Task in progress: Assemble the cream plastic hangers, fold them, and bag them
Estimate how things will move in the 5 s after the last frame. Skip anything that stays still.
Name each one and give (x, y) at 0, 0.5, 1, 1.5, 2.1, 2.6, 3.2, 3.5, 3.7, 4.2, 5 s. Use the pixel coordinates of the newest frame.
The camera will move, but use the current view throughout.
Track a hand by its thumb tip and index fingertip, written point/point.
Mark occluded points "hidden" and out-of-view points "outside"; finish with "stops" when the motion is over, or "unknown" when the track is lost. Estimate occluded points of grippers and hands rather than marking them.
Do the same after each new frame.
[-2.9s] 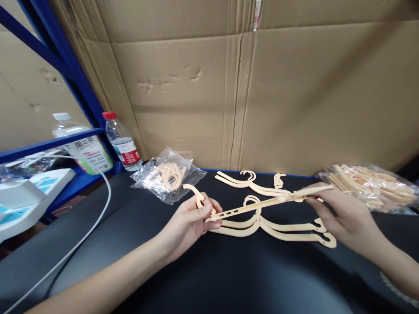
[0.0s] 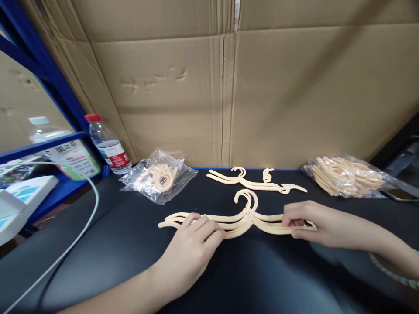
cream plastic hanger: (249, 216) (251, 222) (251, 215) (249, 209) stops
cream plastic hanger: (250, 219) (250, 219) (250, 219) (249, 203) stops
cream plastic hanger: (249, 212) (249, 212) (249, 212) (248, 199) stops
cream hanger end piece: (178, 225) (178, 224) (176, 223) (184, 211) (187, 206) (189, 203) stops
left hand: (216, 239)/(229, 243) (218, 237)/(229, 237) (217, 233)/(231, 231) (222, 243)/(232, 220) (223, 242)/(232, 215) (221, 239)/(228, 209) (222, 245)/(238, 229) (223, 248)/(241, 238) (222, 248)/(241, 241) (223, 248)/(241, 244) (223, 254)/(239, 249)
right hand: (293, 229)/(292, 236) (302, 226)/(298, 232) (284, 225)/(279, 220) (280, 214)/(277, 210) (279, 210)/(272, 205) (287, 207)/(276, 197) (295, 200)/(287, 197) (295, 197)/(292, 199) (298, 191)/(291, 192) (284, 181)/(278, 179) (268, 172)/(264, 173)

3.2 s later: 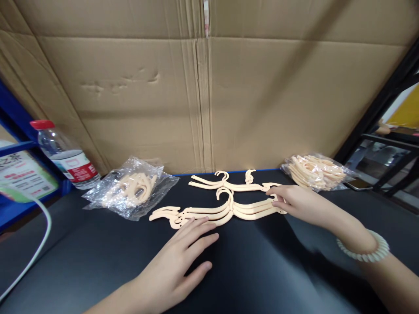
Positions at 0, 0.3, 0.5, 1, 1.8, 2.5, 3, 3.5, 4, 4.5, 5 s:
cream plastic hanger: (223, 185) (223, 185) (223, 185) (223, 185) (223, 185) (223, 185) (224, 187) (229, 171) (240, 196) (239, 199) (233, 198)
cream hanger end piece: (249, 178) (249, 178) (249, 178) (249, 178) (245, 179) (186, 237) (180, 227) (156, 219) (154, 213) (157, 214) (157, 219)
left hand: (203, 260)/(220, 239) (204, 263)/(222, 249) (203, 263)/(223, 252) (204, 263)/(223, 256) (204, 270)/(221, 261) (202, 238)/(202, 243) (198, 230)/(195, 239) (183, 220)/(179, 224) (176, 215)/(172, 223) (177, 220)/(172, 226) (180, 226)/(170, 228)
right hand: (274, 200)/(267, 199) (274, 197)/(271, 200) (275, 191)/(271, 193) (263, 182)/(258, 181) (248, 175)/(245, 176) (214, 249)/(204, 246) (246, 192)/(245, 193) (250, 186)/(251, 186) (259, 204)/(251, 201) (262, 203)/(253, 201) (257, 206)/(247, 205)

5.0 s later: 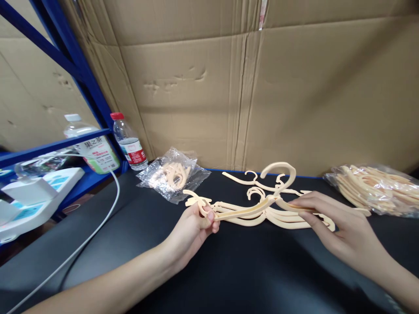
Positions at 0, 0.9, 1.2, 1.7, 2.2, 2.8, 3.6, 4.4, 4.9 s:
cream plastic hanger: (274, 198) (279, 184) (267, 207) (271, 212) (273, 217) (271, 217) (272, 216) (275, 217) (275, 221)
cream hanger end piece: (200, 203) (207, 202) (208, 226) (211, 218) (206, 218) (204, 213) (191, 216) (194, 215) (207, 222)
left hand: (219, 214)/(209, 214) (238, 241)/(240, 251) (244, 276)/(262, 282) (239, 264)/(256, 261) (237, 261)/(255, 250) (238, 257)/(254, 233) (226, 224)/(235, 208) (226, 222)/(239, 208) (243, 260)/(266, 258)
right hand: (303, 212)/(291, 208) (306, 206)/(298, 206) (304, 221)/(293, 223) (309, 229)/(303, 235) (312, 229)/(300, 230) (276, 228)/(273, 201) (306, 236)/(293, 197) (326, 223)/(305, 200) (309, 190)/(302, 188)

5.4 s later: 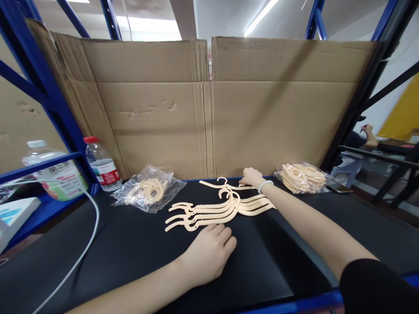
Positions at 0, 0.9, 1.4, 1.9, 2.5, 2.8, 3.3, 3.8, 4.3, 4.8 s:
cream plastic hanger: (225, 186) (225, 186) (225, 187) (225, 174) (247, 196) (244, 204) (244, 204) (246, 203) (245, 205) (242, 210)
cream hanger end piece: (244, 181) (223, 190) (193, 202) (178, 205) (173, 212) (177, 214) (181, 217) (179, 217) (178, 220) (177, 221)
left hand: (225, 250)/(227, 251) (228, 225)/(226, 218) (207, 204)/(201, 209) (196, 212)/(195, 212) (192, 216)/(189, 219) (194, 222)/(190, 225) (195, 223)/(191, 225) (191, 223)/(188, 224) (191, 228)/(188, 227) (194, 232)/(184, 233)
right hand: (241, 180)/(244, 177) (229, 192)/(228, 193) (237, 184)/(234, 183) (241, 179)/(240, 179) (254, 206)/(247, 208) (254, 212)/(246, 212) (256, 209)/(248, 209) (256, 211)/(249, 210) (256, 213)/(248, 212) (254, 219)/(245, 217)

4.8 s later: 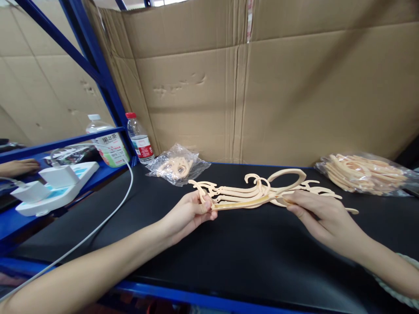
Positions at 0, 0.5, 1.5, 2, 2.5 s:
cream plastic hanger: (272, 196) (273, 181) (272, 198) (271, 201) (266, 199)
cream hanger end piece: (201, 192) (196, 191) (198, 198) (199, 201) hidden
left hand: (218, 206)/(208, 206) (218, 195)/(213, 196) (230, 241)/(246, 222) (224, 216)/(227, 217) (221, 203)/(226, 191)
right hand: (291, 206)/(279, 202) (288, 200)/(287, 208) (293, 204)/(297, 213) (292, 206)/(294, 213) (279, 204)/(278, 187)

